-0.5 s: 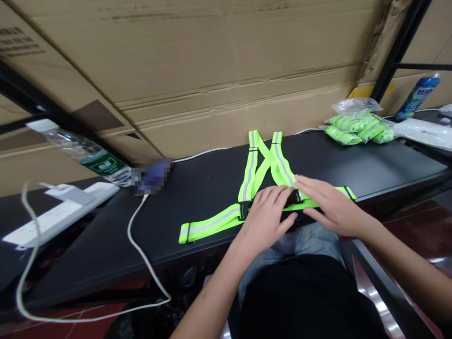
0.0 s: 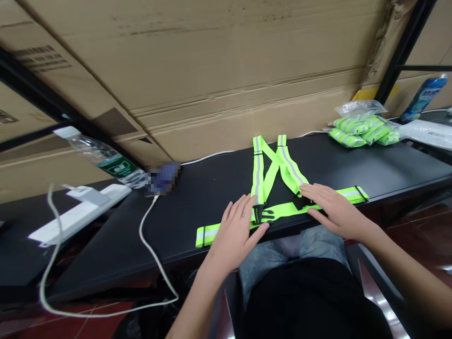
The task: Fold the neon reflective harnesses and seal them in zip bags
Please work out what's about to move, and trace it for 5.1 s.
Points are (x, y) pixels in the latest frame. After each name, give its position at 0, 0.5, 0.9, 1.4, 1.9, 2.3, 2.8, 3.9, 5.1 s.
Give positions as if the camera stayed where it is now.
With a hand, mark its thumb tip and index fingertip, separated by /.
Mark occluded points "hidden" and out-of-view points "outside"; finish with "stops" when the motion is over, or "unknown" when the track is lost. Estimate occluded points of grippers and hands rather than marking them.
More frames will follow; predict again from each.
left hand: (264, 223)/(257, 198) (267, 219)/(270, 213) (274, 206)/(274, 203) (279, 214)/(282, 210) (274, 207)/(277, 202) (278, 208)/(281, 203) (282, 212)/(282, 195) (293, 209)/(288, 195) (313, 227)/(311, 196)
right hand: (313, 209)/(301, 194) (310, 211)/(300, 203) (303, 207)/(295, 202) (292, 204)/(286, 199) (291, 206)/(284, 201) (290, 206)/(283, 201) (291, 207)/(281, 203) (316, 203)/(308, 190) (350, 200)/(351, 187)

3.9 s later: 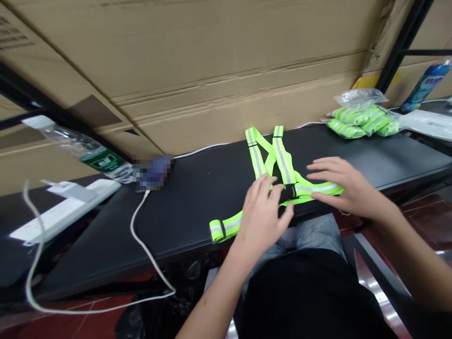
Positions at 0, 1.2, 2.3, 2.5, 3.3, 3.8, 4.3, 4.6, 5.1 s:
neon reflective harness: (275, 183) (275, 186) (286, 184) (287, 183) (285, 183) (284, 183) (280, 183) stops
left hand: (290, 202)/(285, 188) (310, 220)/(308, 190) (312, 211)/(298, 190) (313, 213)/(300, 192) (328, 213)/(321, 187) (323, 220)/(321, 195) (290, 211)/(295, 212) (288, 218)/(286, 220) (246, 228)/(241, 211)
right hand: (313, 196)/(305, 183) (348, 193)/(349, 179) (350, 173)/(357, 173) (339, 165)/(346, 161) (324, 164)/(332, 158) (316, 183)/(312, 178) (305, 193)/(295, 196) (304, 205)/(288, 200) (284, 227)/(287, 203)

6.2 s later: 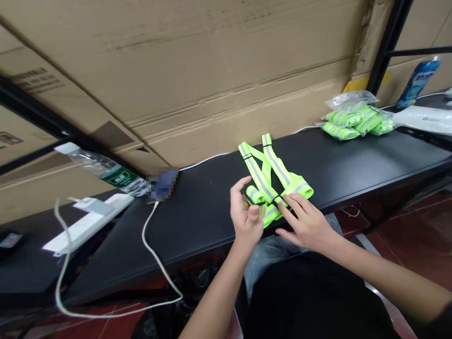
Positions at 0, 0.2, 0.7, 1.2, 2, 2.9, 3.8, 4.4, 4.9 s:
neon reflective harness: (277, 185) (277, 185) (277, 180) (274, 180) (276, 187) (276, 179) (276, 197) (275, 183) (271, 186)
left hand: (253, 202)/(250, 180) (265, 179)/(263, 174) (293, 187)/(298, 181) (295, 192)/(295, 188) (285, 225)/(283, 207) (265, 188)/(267, 187) (277, 225)/(272, 209) (267, 186)/(264, 183) (274, 204)/(268, 195)
right hand: (277, 230)/(279, 205) (275, 233)/(278, 205) (280, 229)/(278, 208) (301, 196)/(293, 182) (301, 224)/(296, 201) (286, 183)/(286, 184) (296, 221)/(297, 210) (279, 173)/(289, 178) (285, 203)/(283, 190)

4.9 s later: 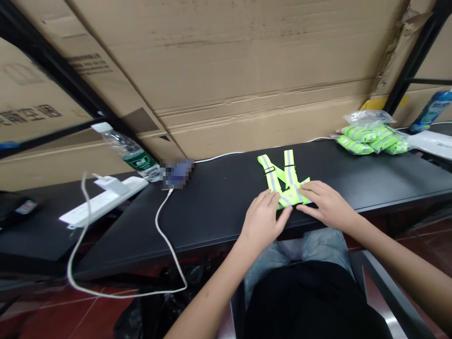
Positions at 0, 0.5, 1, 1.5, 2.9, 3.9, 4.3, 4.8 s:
neon reflective harness: (287, 188) (298, 205) (291, 189) (295, 197) (298, 208) (296, 208) (296, 209) (291, 199)
left hand: (289, 206)/(283, 196) (289, 229)/(295, 219) (283, 188)/(285, 182) (311, 224)/(292, 191) (297, 228)/(303, 202) (298, 221)/(296, 200) (298, 227)/(297, 205) (286, 208)/(290, 203)
right hand: (299, 206)/(298, 194) (307, 229)/(312, 215) (293, 176)/(300, 178) (313, 212)/(305, 195) (314, 231)/(307, 222) (295, 231)/(297, 204) (305, 228)/(300, 207) (299, 211)/(301, 202)

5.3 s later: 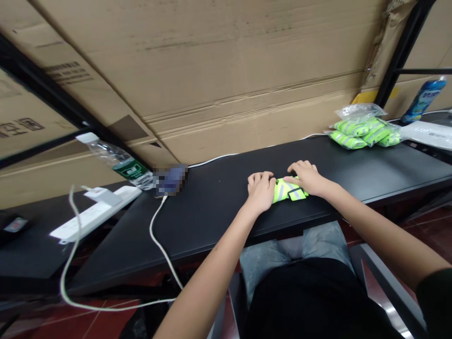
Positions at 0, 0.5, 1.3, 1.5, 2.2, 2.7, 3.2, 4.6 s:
neon reflective harness: (284, 189) (280, 187) (279, 188) (278, 188) (279, 191) (276, 194) (273, 194) (340, 170)
left hand: (273, 177)/(275, 180) (271, 177)/(268, 175) (268, 177)/(270, 176) (273, 176)/(275, 174) (268, 190)/(272, 191) (266, 193)/(255, 195) (261, 195)/(259, 194) (353, 130)/(354, 127)
right hand: (285, 176)/(290, 177) (285, 189)/(284, 180) (272, 199)/(267, 183) (273, 200)/(267, 184) (271, 201)/(270, 178) (267, 206)/(264, 185) (269, 205)/(262, 189) (327, 176)/(328, 164)

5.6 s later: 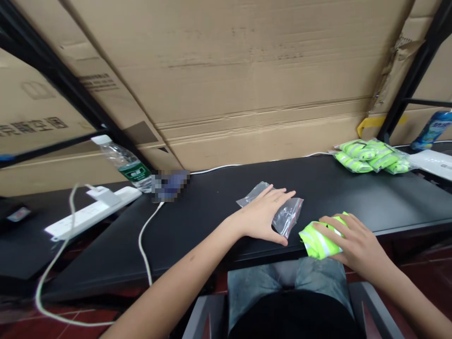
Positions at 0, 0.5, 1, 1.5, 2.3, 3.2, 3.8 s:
neon reflective harness: (325, 235) (324, 244) (304, 220) (294, 222) (288, 223) (291, 220) (293, 224)
clear zip bag: (272, 207) (257, 220) (260, 225) stops
left hand: (289, 244)/(297, 194) (280, 254)/(290, 198) (284, 248)/(291, 199) (298, 241)/(295, 207) (302, 237)/(293, 210) (301, 237)/(305, 211) (301, 241)/(306, 214)
right hand: (327, 243)/(314, 227) (340, 242)/(312, 234) (319, 222)/(298, 209) (302, 220)/(293, 210) (305, 234)/(292, 207) (307, 228)/(301, 200) (301, 211)/(306, 212)

